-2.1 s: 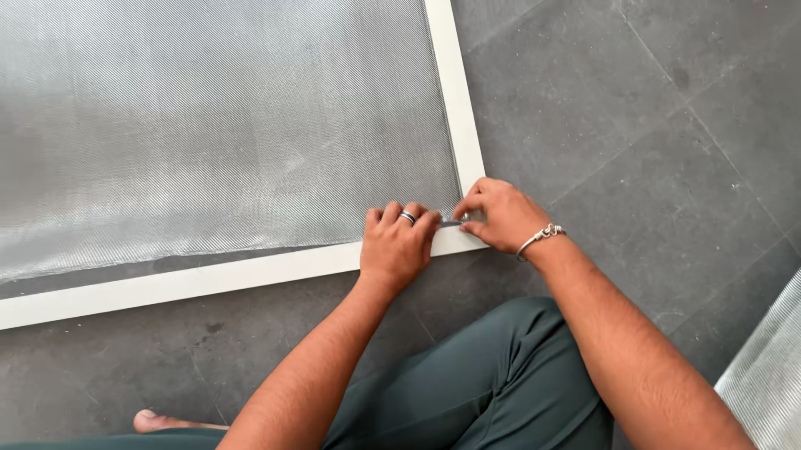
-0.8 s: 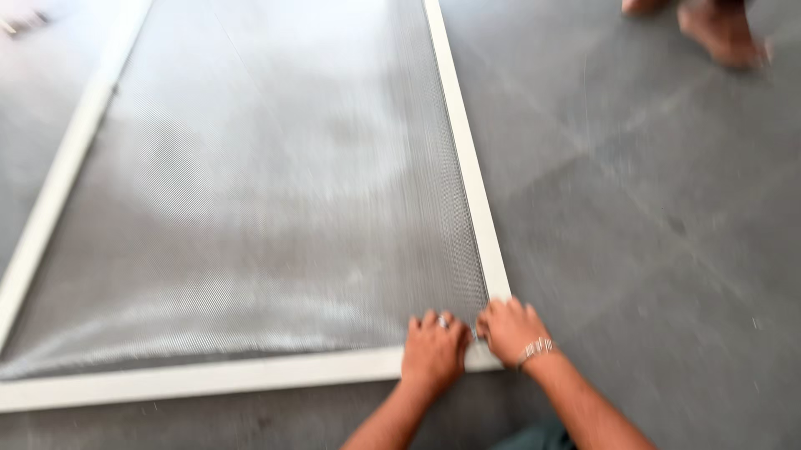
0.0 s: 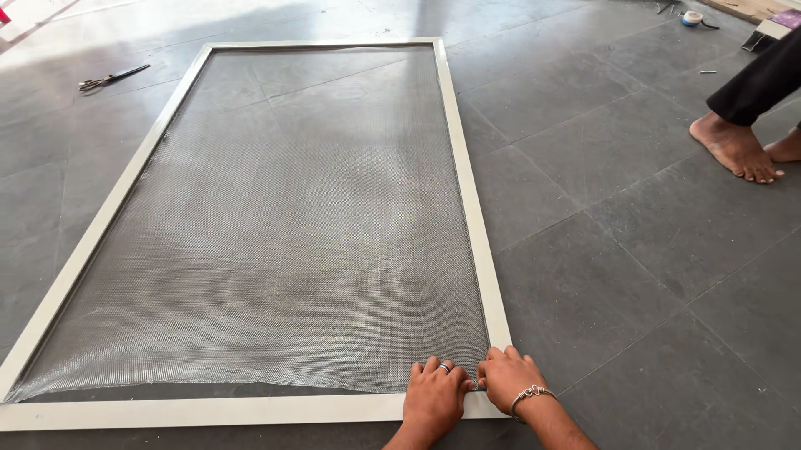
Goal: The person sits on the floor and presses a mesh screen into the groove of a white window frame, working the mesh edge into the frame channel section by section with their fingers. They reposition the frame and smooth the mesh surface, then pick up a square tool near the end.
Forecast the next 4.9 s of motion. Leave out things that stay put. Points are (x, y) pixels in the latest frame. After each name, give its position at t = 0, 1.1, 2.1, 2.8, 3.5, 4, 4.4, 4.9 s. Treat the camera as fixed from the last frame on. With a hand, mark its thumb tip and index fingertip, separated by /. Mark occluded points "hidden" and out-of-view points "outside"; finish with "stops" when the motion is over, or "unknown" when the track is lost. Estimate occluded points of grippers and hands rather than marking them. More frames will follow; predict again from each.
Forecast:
white window frame with mesh screen: (294, 200) (287, 214) (206, 209) (236, 187) (290, 229) (276, 236) (270, 250) (255, 248)
left hand: (469, 381)/(460, 384) (327, 398)/(275, 397) (287, 361)/(266, 322) (260, 343)/(265, 310) (156, 392)/(154, 354) (278, 417)/(289, 379) (298, 376)/(292, 349) (333, 409)/(328, 376)
right hand: (482, 381)/(484, 383) (484, 360)/(514, 350) (354, 390)/(358, 377) (378, 252)/(386, 218) (314, 387)/(310, 361) (523, 349)/(566, 338) (428, 371)/(441, 363) (388, 346)/(390, 312)

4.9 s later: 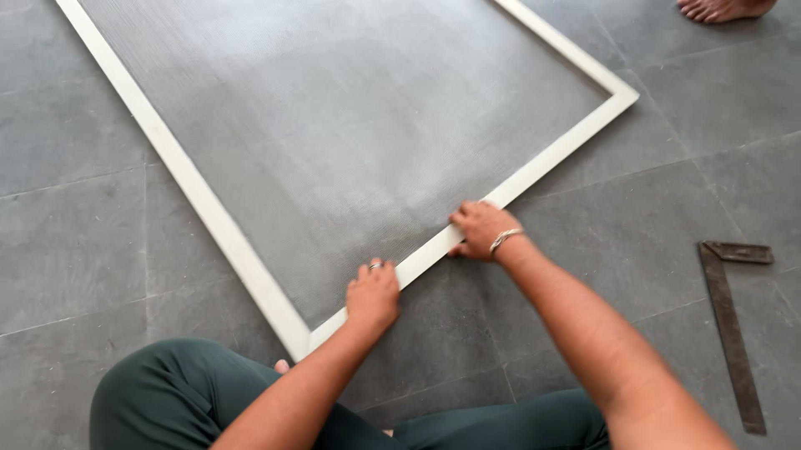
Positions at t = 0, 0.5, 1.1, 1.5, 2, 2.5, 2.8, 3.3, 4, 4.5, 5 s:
white window frame with mesh screen: (332, 119) (343, 92) (426, 196) (390, 227) (419, 213) (421, 187) (421, 176) (417, 191) (416, 169) (422, 135) (421, 134)
left hand: (388, 297)/(386, 267) (278, 299)/(284, 278) (290, 356)/(302, 317) (285, 368)/(300, 346) (319, 336)/(327, 316) (319, 346)/(329, 314) (325, 344)/(328, 310) (310, 349)/(307, 306) (229, 335)/(238, 305) (242, 339)/(250, 309) (246, 341)/(248, 306)
right hand: (450, 251)/(456, 218) (348, 294)/(373, 261) (345, 358)/(355, 325) (324, 360)/(326, 334) (350, 349)/(351, 322) (351, 334)/(357, 307) (360, 340)/(365, 312) (366, 349)/(372, 317) (354, 340)/(360, 314) (334, 335)/(336, 309) (402, 342)/(408, 308)

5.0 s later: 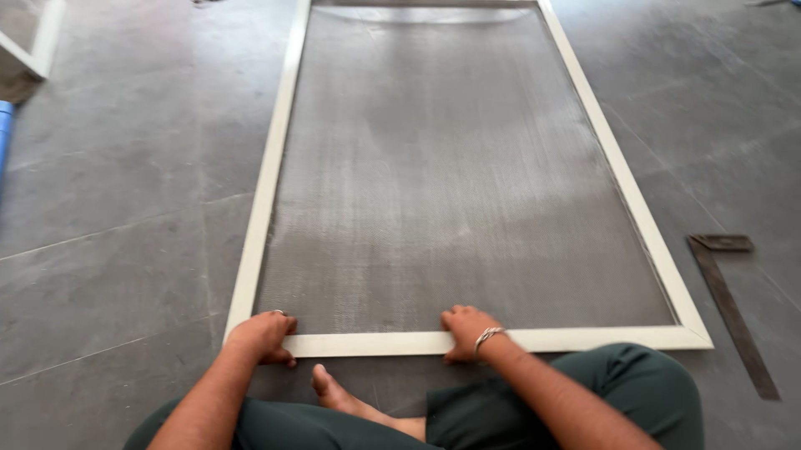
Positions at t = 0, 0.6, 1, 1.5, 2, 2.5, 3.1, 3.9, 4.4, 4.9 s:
white window frame with mesh screen: (451, 156) (441, 170) (425, 175) (404, 189) (400, 194) (403, 169) (430, 130) (459, 148) (457, 155) (461, 175)
left hand: (293, 368)/(292, 333) (369, 365)/(362, 320) (387, 342)/(381, 308) (465, 338)/(460, 303) (509, 340)/(499, 312) (500, 340)/(493, 300) (305, 305)/(288, 275) (314, 273)/(292, 258) (287, 283)/(257, 273) (303, 234)/(269, 236)
right hand: (448, 362)/(449, 328) (517, 362)/(506, 320) (489, 343)/(486, 316) (526, 337)/(518, 311) (573, 344)/(568, 316) (587, 343)/(583, 309) (558, 300)/(562, 273) (522, 298)/(507, 278) (516, 297)/(498, 281) (469, 296)/(456, 281)

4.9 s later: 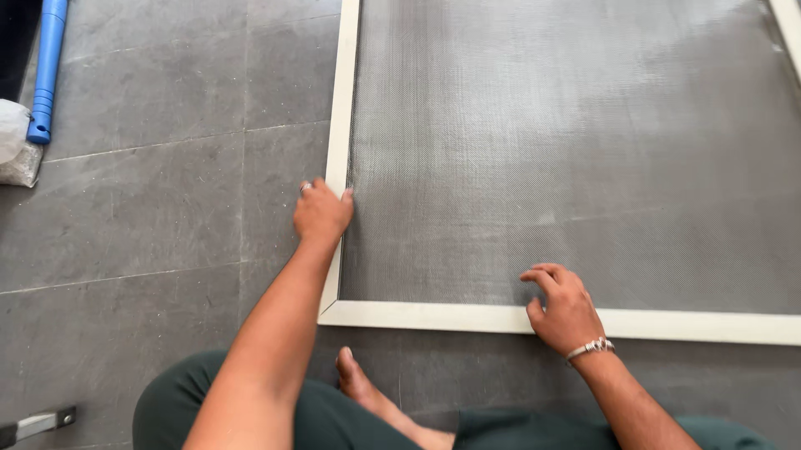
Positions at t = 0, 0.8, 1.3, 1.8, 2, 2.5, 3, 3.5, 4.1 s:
white window frame with mesh screen: (569, 144) (562, 125) (564, 65) (507, 139) (520, 165) (533, 183) (543, 164) (522, 135) (495, 146)
left hand: (352, 186)/(316, 181) (350, 156)/(311, 151) (396, 170)/(375, 189) (567, 311)/(566, 312) (563, 314)/(570, 275) (566, 332)/(570, 298) (584, 338)/(599, 288) (460, 283)/(467, 253) (490, 324)/(493, 279)
right hand: (538, 300)/(526, 278) (490, 344)/(480, 297) (611, 286)/(589, 265) (584, 316)/(590, 280) (609, 352)/(612, 308) (603, 338)/(597, 310) (646, 347)/(645, 318) (611, 337)/(604, 305) (510, 318)/(511, 289)

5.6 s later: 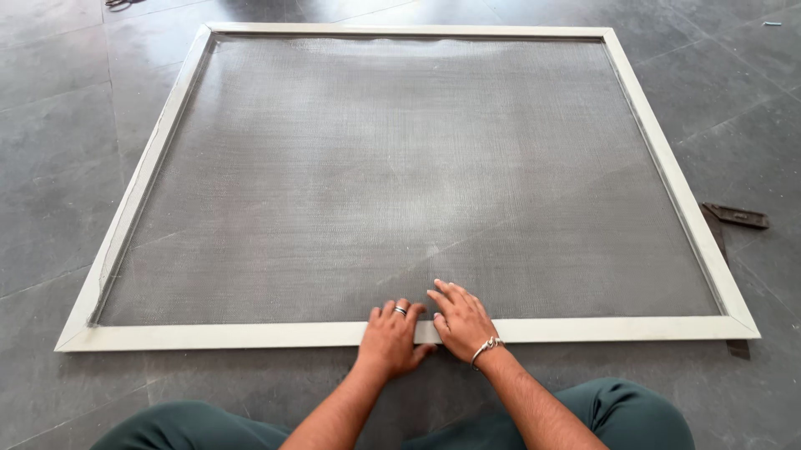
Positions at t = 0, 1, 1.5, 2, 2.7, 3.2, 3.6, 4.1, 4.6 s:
white window frame with mesh screen: (407, 169) (404, 165) (402, 163) (405, 169) (409, 168) (401, 166) (400, 169) (403, 165) (393, 178)
left hand: (434, 347)/(421, 306) (450, 346)/(428, 314) (436, 308)/(431, 306) (435, 310)/(430, 310) (442, 358)/(423, 326) (441, 354)/(423, 327) (441, 361)/(422, 334) (438, 355)/(421, 328) (446, 353)/(428, 325)
right hand: (434, 316)/(429, 290) (381, 234)/(397, 203) (366, 166)/(390, 141) (387, 210)/(394, 174) (398, 259)/(399, 215) (485, 251)/(512, 212) (585, 205)/(632, 212) (422, 244)/(428, 210) (449, 251)/(478, 217)

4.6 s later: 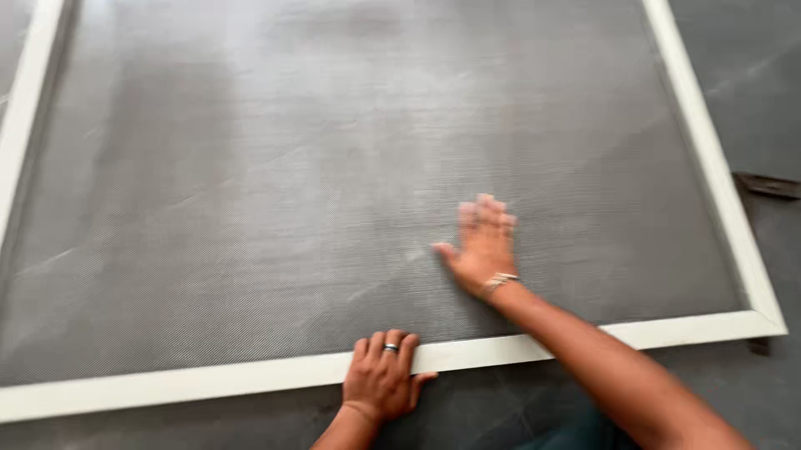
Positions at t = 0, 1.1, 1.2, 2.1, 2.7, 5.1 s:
white window frame with mesh screen: (363, 156) (411, 135) (415, 133) (402, 144) (346, 157) (223, 184)
left hand: (434, 371)/(413, 336) (494, 326)/(485, 282) (437, 316)/(427, 279) (368, 357)/(345, 310) (316, 350)/(283, 319) (152, 399)/(169, 394)
right hand: (435, 243)/(469, 199) (515, 273)/(540, 237) (507, 272)/(540, 231) (363, 262)/(369, 224) (494, 261)/(562, 250) (380, 410)/(430, 360)

